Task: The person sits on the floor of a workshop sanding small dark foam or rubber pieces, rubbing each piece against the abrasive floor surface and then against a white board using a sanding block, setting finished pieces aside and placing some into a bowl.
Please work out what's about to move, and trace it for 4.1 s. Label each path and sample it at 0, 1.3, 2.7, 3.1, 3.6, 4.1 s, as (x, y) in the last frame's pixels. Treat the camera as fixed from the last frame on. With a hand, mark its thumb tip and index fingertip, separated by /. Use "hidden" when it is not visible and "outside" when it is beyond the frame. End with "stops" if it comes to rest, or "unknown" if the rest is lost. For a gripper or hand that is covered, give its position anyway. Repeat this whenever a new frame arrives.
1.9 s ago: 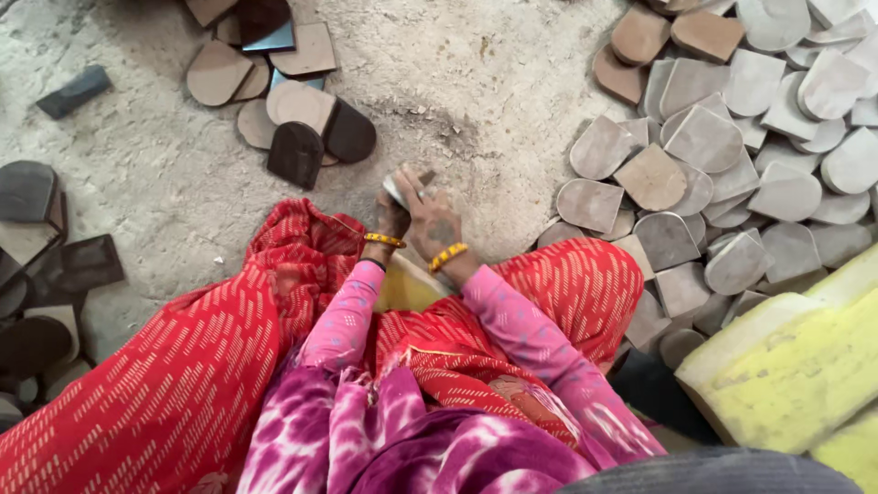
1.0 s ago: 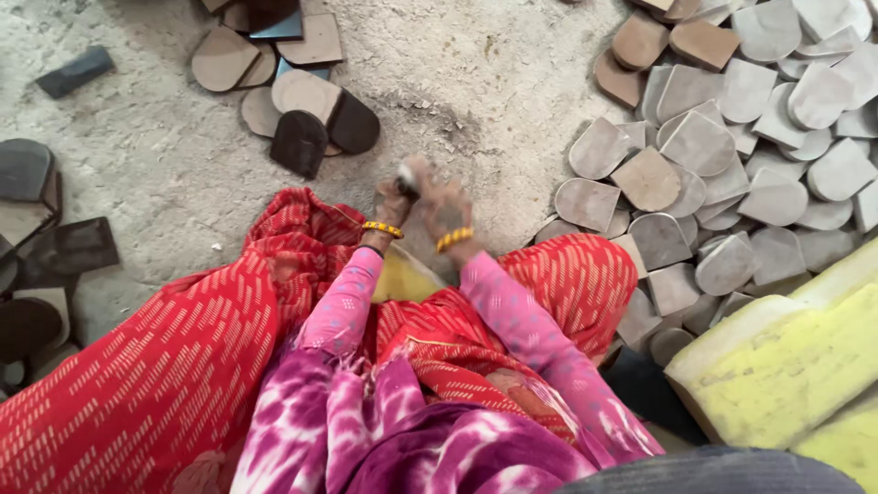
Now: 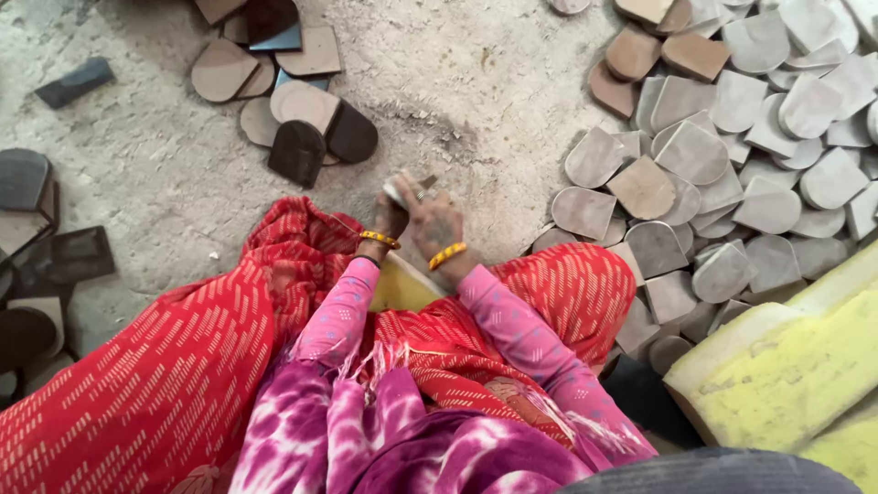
grey sanding block: (397, 193) (426, 171) (408, 191) (426, 179) (407, 182) (399, 184)
dark grey arch-shaped piece: (416, 191) (419, 194) (405, 206) (406, 191) (408, 203) (399, 202)
left hand: (415, 192)/(414, 184) (416, 202)/(425, 182) (420, 198)/(418, 184) (413, 212)/(412, 187) (413, 206)/(410, 197) (402, 201)/(405, 189)

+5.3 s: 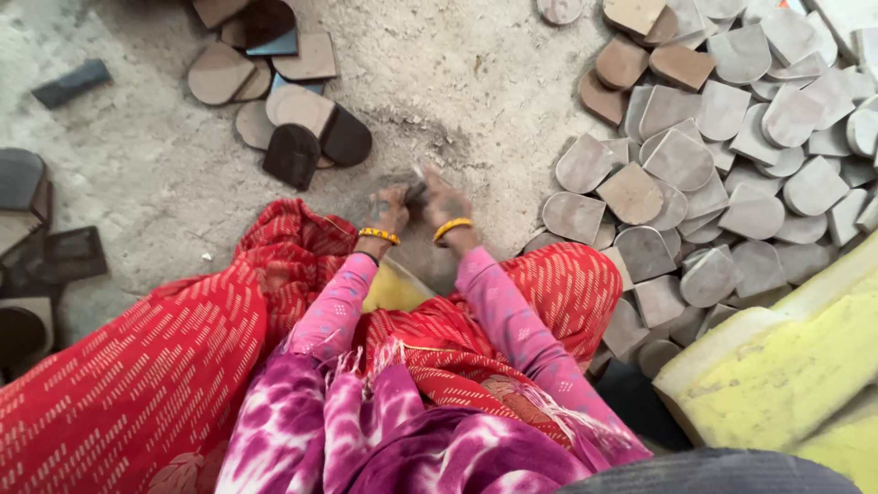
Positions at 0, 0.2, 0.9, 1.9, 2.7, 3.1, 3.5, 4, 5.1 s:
grey sanding block: (420, 174) (401, 186) (419, 179) (406, 184) (409, 183) (422, 174) (393, 181) (390, 175) (472, 163)
dark grey arch-shaped piece: (414, 193) (399, 209) (403, 195) (401, 201) (395, 199) (406, 191) (387, 200) (377, 194) (385, 158)
left hand: (401, 197)/(405, 186) (402, 202)/(405, 190) (398, 201)/(400, 181) (399, 209)/(406, 189) (396, 207)/(403, 185) (413, 199)/(412, 177) (394, 197)/(402, 189) (383, 198)/(387, 179) (374, 165)/(375, 156)
right hand: (430, 198)/(422, 162) (425, 214)/(420, 174) (420, 209)/(412, 172) (417, 201)/(401, 167) (419, 217)/(409, 176) (431, 197)/(422, 158) (404, 197)/(402, 167) (397, 192)/(396, 162) (460, 155)/(466, 148)

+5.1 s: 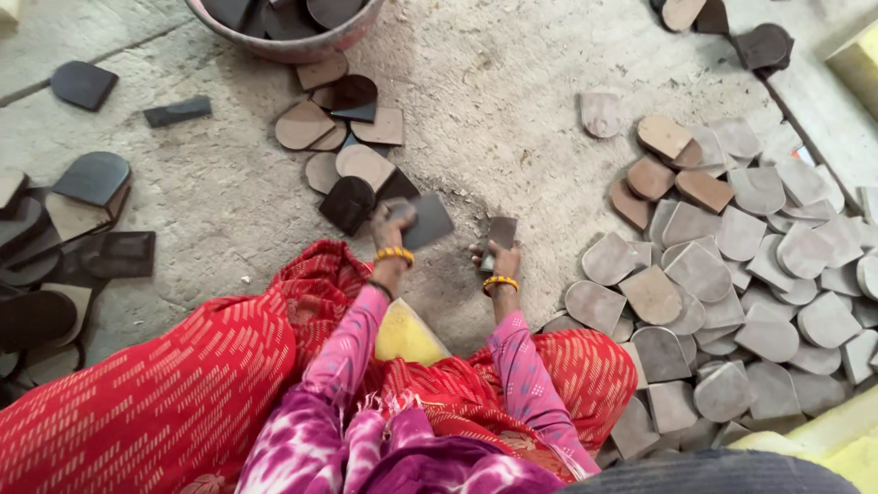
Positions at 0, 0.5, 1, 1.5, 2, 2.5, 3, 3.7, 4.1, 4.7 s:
grey sanding block: (499, 240) (500, 245) (492, 236) (496, 230) (444, 257) (442, 256) (448, 254) (465, 221) (467, 220) (450, 248)
dark brown arch-shaped piece: (347, 204) (347, 204) (347, 204) (445, 226) (450, 238) stops
left hand: (410, 225)/(412, 217) (355, 150)/(344, 144) (358, 214)/(317, 184) (427, 217)/(424, 207) (433, 240)/(435, 242) (415, 234)/(437, 247) (416, 232)/(438, 243) (429, 229)/(435, 238) (424, 233)/(433, 243) (428, 240)/(435, 244)
right hand: (490, 231)/(496, 226) (491, 240)/(498, 234) (481, 229)/(492, 218) (494, 224)/(503, 211) (447, 271)/(450, 245) (441, 266)/(445, 239) (453, 261)/(451, 235) (454, 243)/(457, 222) (458, 246)/(464, 222) (452, 261)/(455, 237)

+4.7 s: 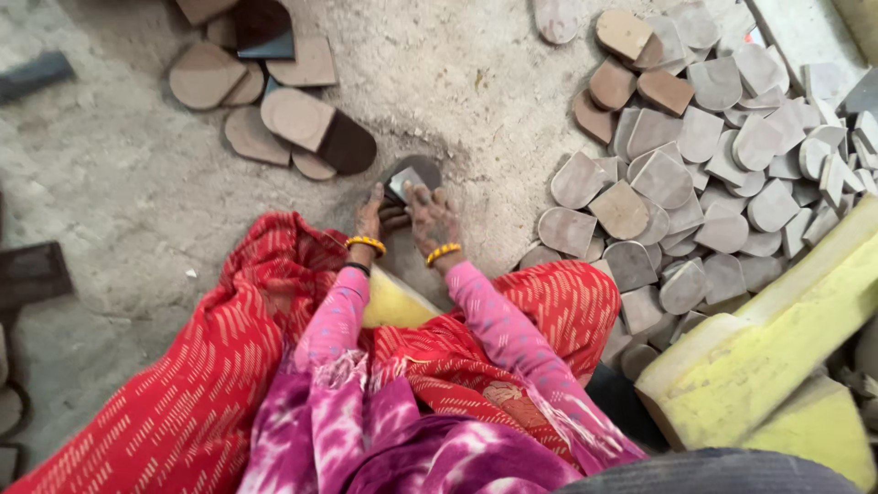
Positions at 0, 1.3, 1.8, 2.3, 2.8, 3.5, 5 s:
grey sanding block: (409, 188) (420, 169) (406, 185) (390, 194) (420, 181) (468, 179) (408, 160)
dark brown arch-shaped piece: (412, 181) (404, 190) (406, 185) (408, 185) (406, 188) (422, 205) (404, 185)
left hand: (383, 182)/(392, 184) (391, 196)/(387, 190) (398, 199)/(389, 181) (394, 201)/(388, 188) (399, 203)/(393, 194) (404, 230)/(398, 231) (400, 202)/(403, 193)
right hand: (413, 202)/(412, 175) (419, 200)/(415, 175) (407, 201)/(404, 175) (406, 204)/(394, 178) (423, 202)/(417, 176) (464, 165)/(472, 158) (412, 191)/(409, 161)

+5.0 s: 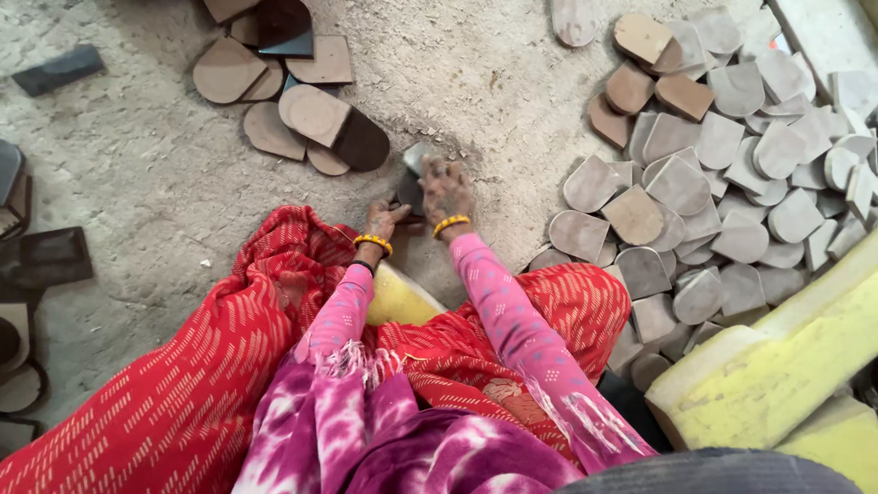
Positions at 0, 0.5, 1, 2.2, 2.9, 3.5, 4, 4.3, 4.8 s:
grey sanding block: (421, 161) (412, 179) (414, 192) (416, 177) (508, 250) stops
left hand: (413, 202)/(416, 194) (412, 209)/(418, 191) (418, 204)/(419, 198) (383, 201)/(387, 196) (347, 150)/(348, 150) (391, 130)/(389, 126) unknown
right hand: (425, 192)/(423, 162) (428, 202)/(421, 170) (423, 203)/(421, 176) (419, 197)/(420, 171) (532, 289)/(554, 272) (498, 426)/(529, 437) (499, 416)/(528, 426) (543, 466)/(561, 468) outside

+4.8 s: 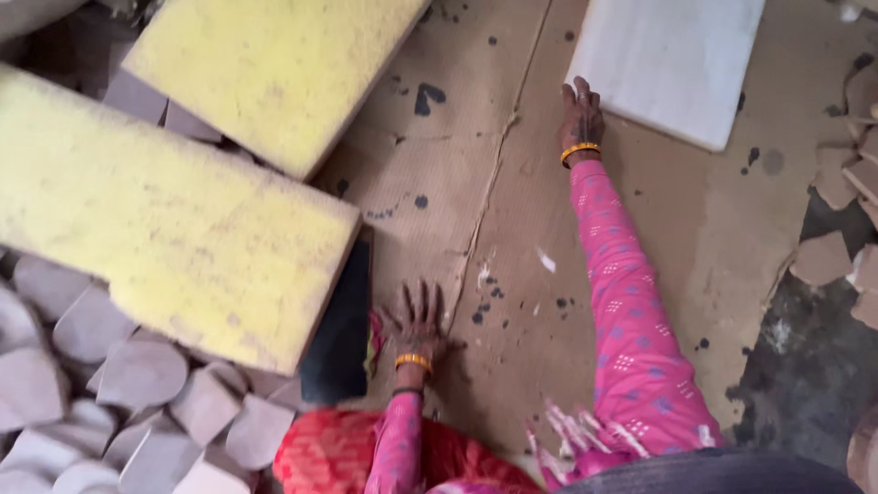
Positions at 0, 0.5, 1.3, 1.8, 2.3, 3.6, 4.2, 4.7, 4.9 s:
white board: (667, 58) (669, 44) (549, 151) (426, 207) outside outside outside outside outside
left hand: (463, 346)/(432, 288) (468, 363)/(434, 301) (445, 308)/(425, 268) outside outside outside outside outside outside
right hand: (571, 111)/(563, 74) (570, 126)/(575, 86) (596, 223)/(596, 196) (552, 132)/(598, 66) outside outside outside outside outside

